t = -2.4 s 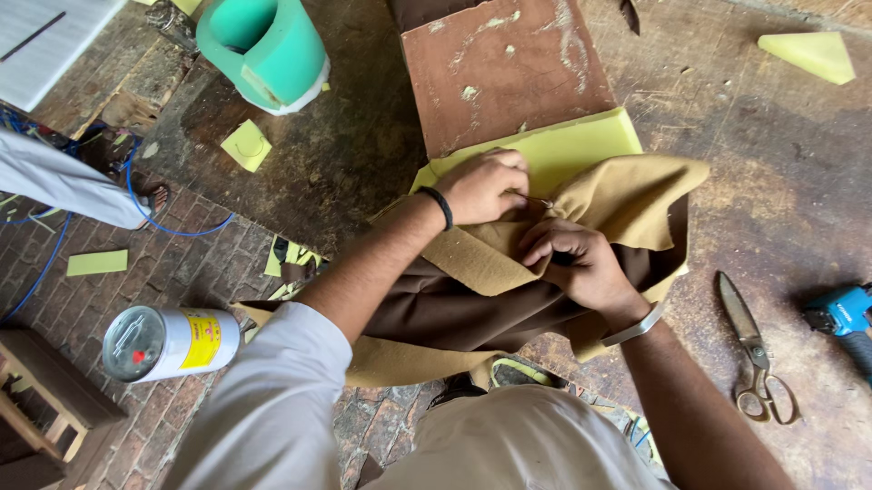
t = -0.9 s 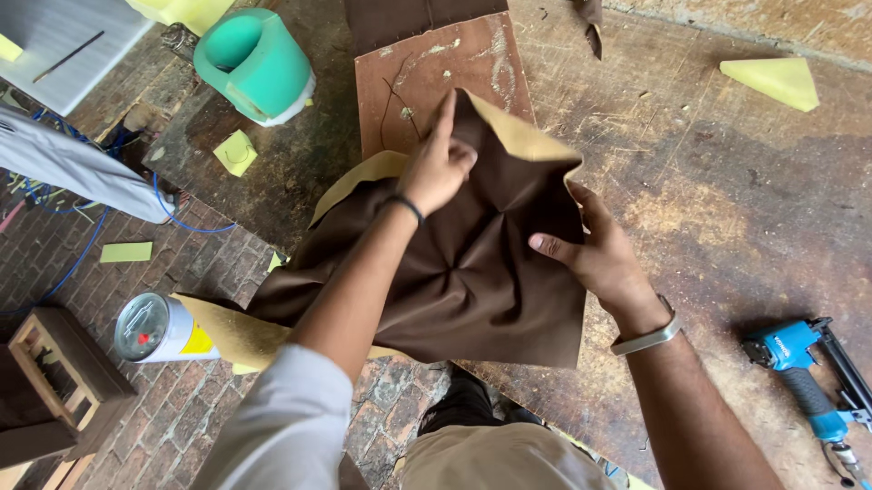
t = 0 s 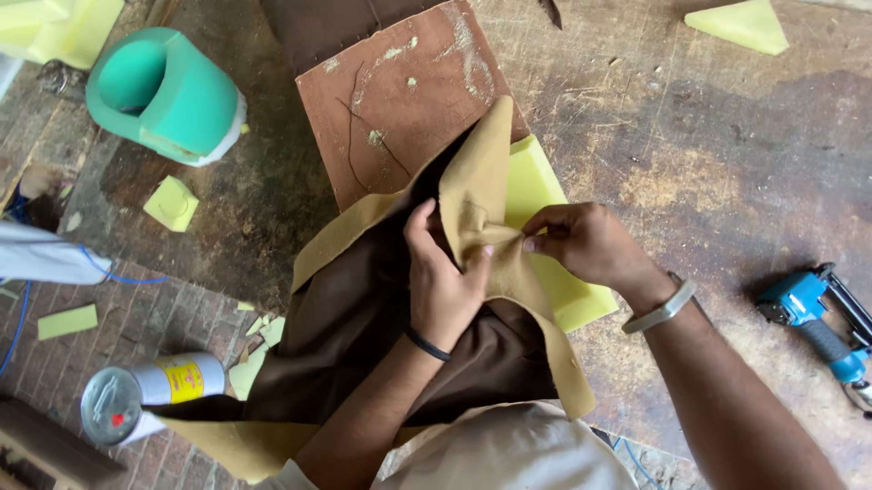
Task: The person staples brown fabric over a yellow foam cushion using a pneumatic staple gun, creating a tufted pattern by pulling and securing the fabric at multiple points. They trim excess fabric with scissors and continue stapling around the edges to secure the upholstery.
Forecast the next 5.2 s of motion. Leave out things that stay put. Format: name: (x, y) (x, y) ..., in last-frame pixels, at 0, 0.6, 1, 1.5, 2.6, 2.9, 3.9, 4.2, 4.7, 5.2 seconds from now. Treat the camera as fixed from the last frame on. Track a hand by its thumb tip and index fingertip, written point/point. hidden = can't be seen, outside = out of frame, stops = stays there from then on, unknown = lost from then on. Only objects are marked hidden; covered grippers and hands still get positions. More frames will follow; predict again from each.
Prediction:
brown fabric with tan backing: (402, 306) (422, 313) (431, 315) (404, 306) (381, 323) (381, 325) (369, 324) stops
blue pneumatic staple gun: (817, 320) (817, 320) (817, 320) (820, 322) (556, 196) (548, 189) (578, 188) (559, 208) (574, 202) (560, 210)
left hand: (480, 241)/(430, 202) (531, 246)/(529, 234) (528, 245)/(521, 246) (507, 241)/(494, 241) (499, 244)/(496, 245) (497, 246)/(496, 246) (481, 247)/(484, 248) (482, 248)/(483, 248) (484, 253)/(483, 252) (467, 242)/(467, 246)
right hand: (531, 244)/(528, 233) (548, 223)/(549, 220) (665, 233)/(667, 227) (775, 346)/(828, 317) (608, 207)/(613, 180) (599, 207)/(605, 183) (618, 218)/(626, 197) (596, 233)/(603, 211) (608, 224)/(617, 206) (605, 230)/(613, 212)

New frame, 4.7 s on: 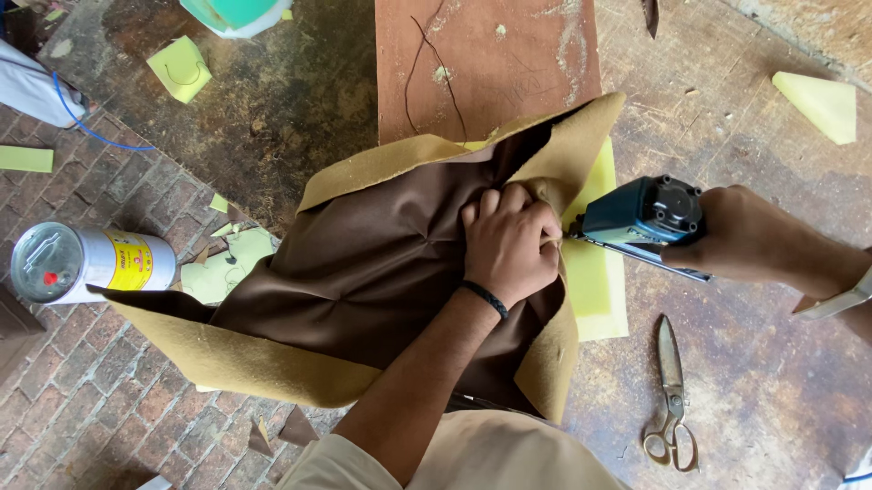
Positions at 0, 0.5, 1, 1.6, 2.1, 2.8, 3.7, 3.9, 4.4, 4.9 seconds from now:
brown fabric with tan backing: (402, 269) (399, 269) (405, 264) (415, 262) (476, 245) (442, 236) (421, 218) (435, 216) (405, 219) (533, 149)
blue pneumatic staple gun: (647, 220) (625, 222) (667, 217) (684, 279) stops
left hand: (543, 238)/(546, 236) (531, 220)/(535, 224) (531, 219)/(537, 219) (543, 201)/(520, 165) (657, 215)/(657, 176) (357, 341)/(367, 331) (297, 173)/(303, 109) (278, 205)/(287, 161) (156, 270)/(202, 261) (802, 36)/(850, 18)
right hand: (666, 253)/(677, 239) (660, 258)/(671, 243) (680, 258)/(691, 229) (643, 289)/(653, 271) (621, 281)/(630, 248) (441, 363)/(446, 274) (384, 311)/(398, 255) (339, 262)/(355, 204) (333, 293)/(370, 207) (527, 191)/(510, 179)

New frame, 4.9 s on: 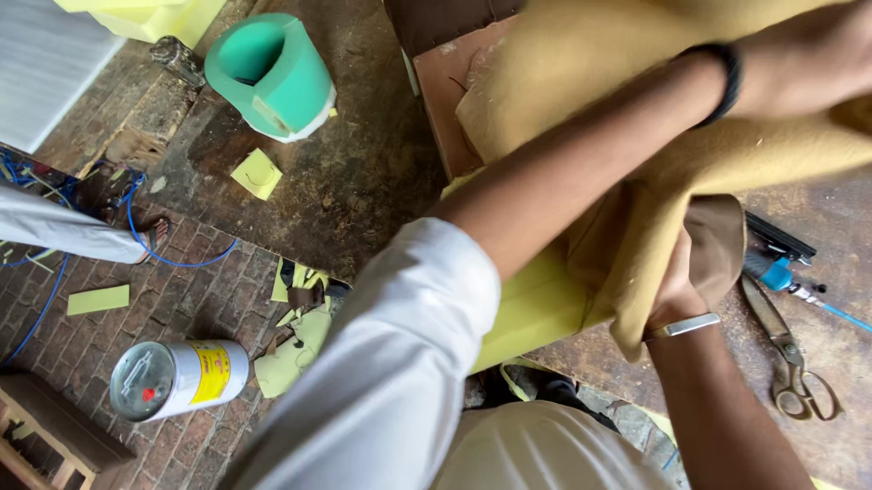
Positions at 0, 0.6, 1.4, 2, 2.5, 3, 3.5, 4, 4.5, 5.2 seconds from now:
brown fabric with tan backing: (640, 157) (620, 186) (617, 195) (612, 182) (625, 185) (587, 217) (601, 192) (592, 188) (596, 189) (599, 201)
blue pneumatic staple gun: (777, 255) (777, 255) (777, 255) (777, 255) (777, 255) (741, 249) (747, 247) (755, 245) (765, 243) (765, 243)
left hand: outside (450, 104)/(456, 109) (491, 242)/(484, 245) (473, 255)/(465, 261) (476, 250)/(468, 261) (466, 250)/(462, 252) (460, 253)/(457, 251) (459, 253)/(458, 254) (487, 255)/(482, 244) (503, 244)/(490, 241)
right hand: (643, 192)/(605, 192) (638, 185)/(594, 187) (700, 224)/(665, 216) (528, 246)/(515, 227) (562, 251)/(550, 229) (721, 281)/(748, 251) (523, 266)/(496, 225) (524, 242)/(505, 230) (515, 249)/(510, 239) (756, 230)/(751, 224)

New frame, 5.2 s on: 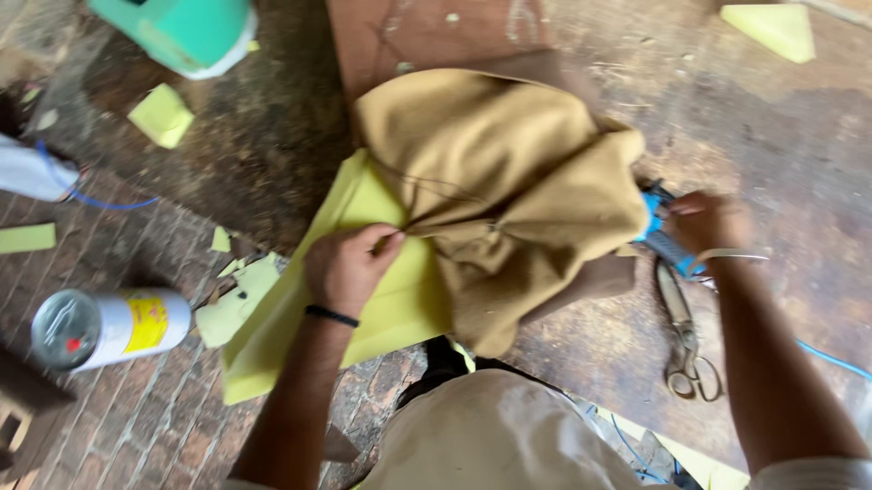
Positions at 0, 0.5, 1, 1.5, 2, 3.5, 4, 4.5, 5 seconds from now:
brown fabric with tan backing: (504, 191) (515, 188) (508, 193) (539, 186) (528, 175) (531, 192) (532, 186) (528, 179) (513, 189)
blue pneumatic staple gun: (664, 231) (662, 216) (563, 128) (386, 210) (399, 216) (396, 202) (415, 203) (399, 210) (591, 159)
left hand: (402, 236)/(389, 232) (405, 232)/(396, 232) (403, 234)/(397, 235) (408, 235)/(398, 241) (388, 227)/(379, 217) (378, 221)/(365, 220) (383, 219)/(372, 221) (385, 217)/(373, 219) (377, 223)/(367, 224)
right hand: (673, 214)/(670, 208) (627, 241)/(658, 203) (581, 149)/(590, 109) (486, 221)/(470, 188) (496, 230)/(506, 206) (466, 222)/(485, 191) (482, 224)/(496, 191) (472, 218)/(482, 199) (613, 200)/(634, 174)

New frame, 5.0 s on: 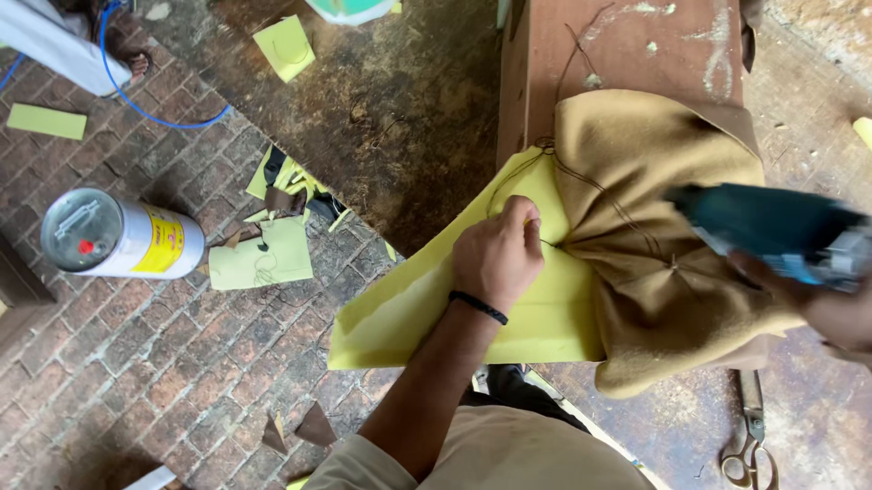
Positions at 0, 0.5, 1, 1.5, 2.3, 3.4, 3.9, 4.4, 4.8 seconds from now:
brown fabric with tan backing: (661, 231) (634, 219) (634, 219) (634, 219) (634, 219) (634, 219) (675, 236) (558, 209) (575, 208)
blue pneumatic staple gun: (770, 231) (780, 363) (768, 367) stops
large metal scissors: (753, 430) (753, 430) (751, 432) (751, 419) (553, 352) (735, 365) (671, 358) (699, 416) (699, 416)
left hand: (533, 219)/(527, 217) (520, 206)/(519, 197) (504, 187)/(500, 184) (498, 200)/(508, 183) (503, 201)/(499, 198) (469, 193)/(466, 158) (652, 202)/(693, 180) (397, 334)/(408, 335) (593, 296)/(602, 297)
right hand: (749, 274)/(770, 256) (743, 376)/(765, 368) (684, 470)/(700, 452) (679, 435)/(677, 448) (562, 381)/(530, 417) (675, 376)/(663, 389) (650, 384)/(668, 375) (647, 369)/(693, 340) (636, 307)/(632, 263)

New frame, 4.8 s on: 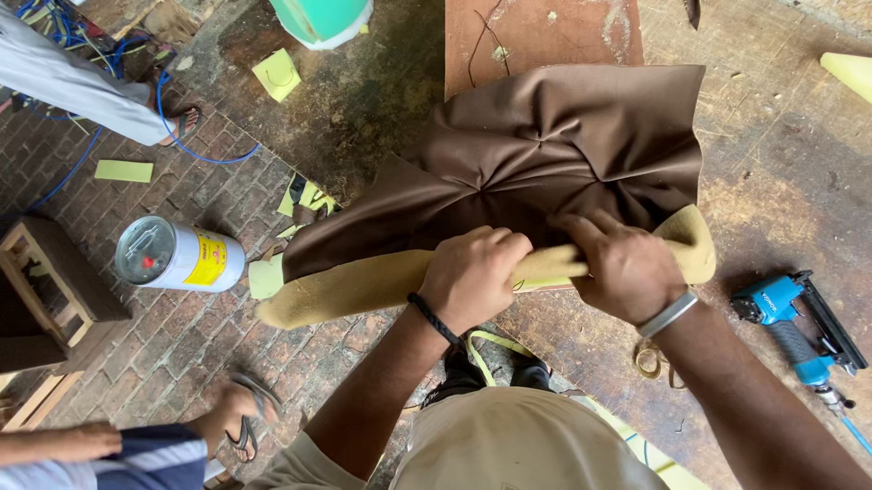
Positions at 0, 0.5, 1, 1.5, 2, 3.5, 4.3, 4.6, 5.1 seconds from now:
brown fabric with tan backing: (525, 191) (521, 192) (523, 195) (519, 202) (519, 202) (525, 210) (519, 182) (519, 186) (517, 177)
left hand: (512, 255)/(517, 254) (500, 205)/(507, 194) (494, 209)/(506, 210) (494, 222)/(496, 213) (498, 224)/(500, 216) (516, 229)/(518, 221) (545, 275)/(543, 271) (539, 303)/(547, 301) (535, 243)/(533, 238)
right hand: (576, 268)/(564, 228) (569, 248)/(550, 224) (558, 242)/(554, 223) (569, 272)/(543, 230) (534, 245)/(538, 222) (577, 294)/(548, 258) (559, 236)/(542, 221) (560, 239)/(546, 211) (554, 246)/(558, 212)

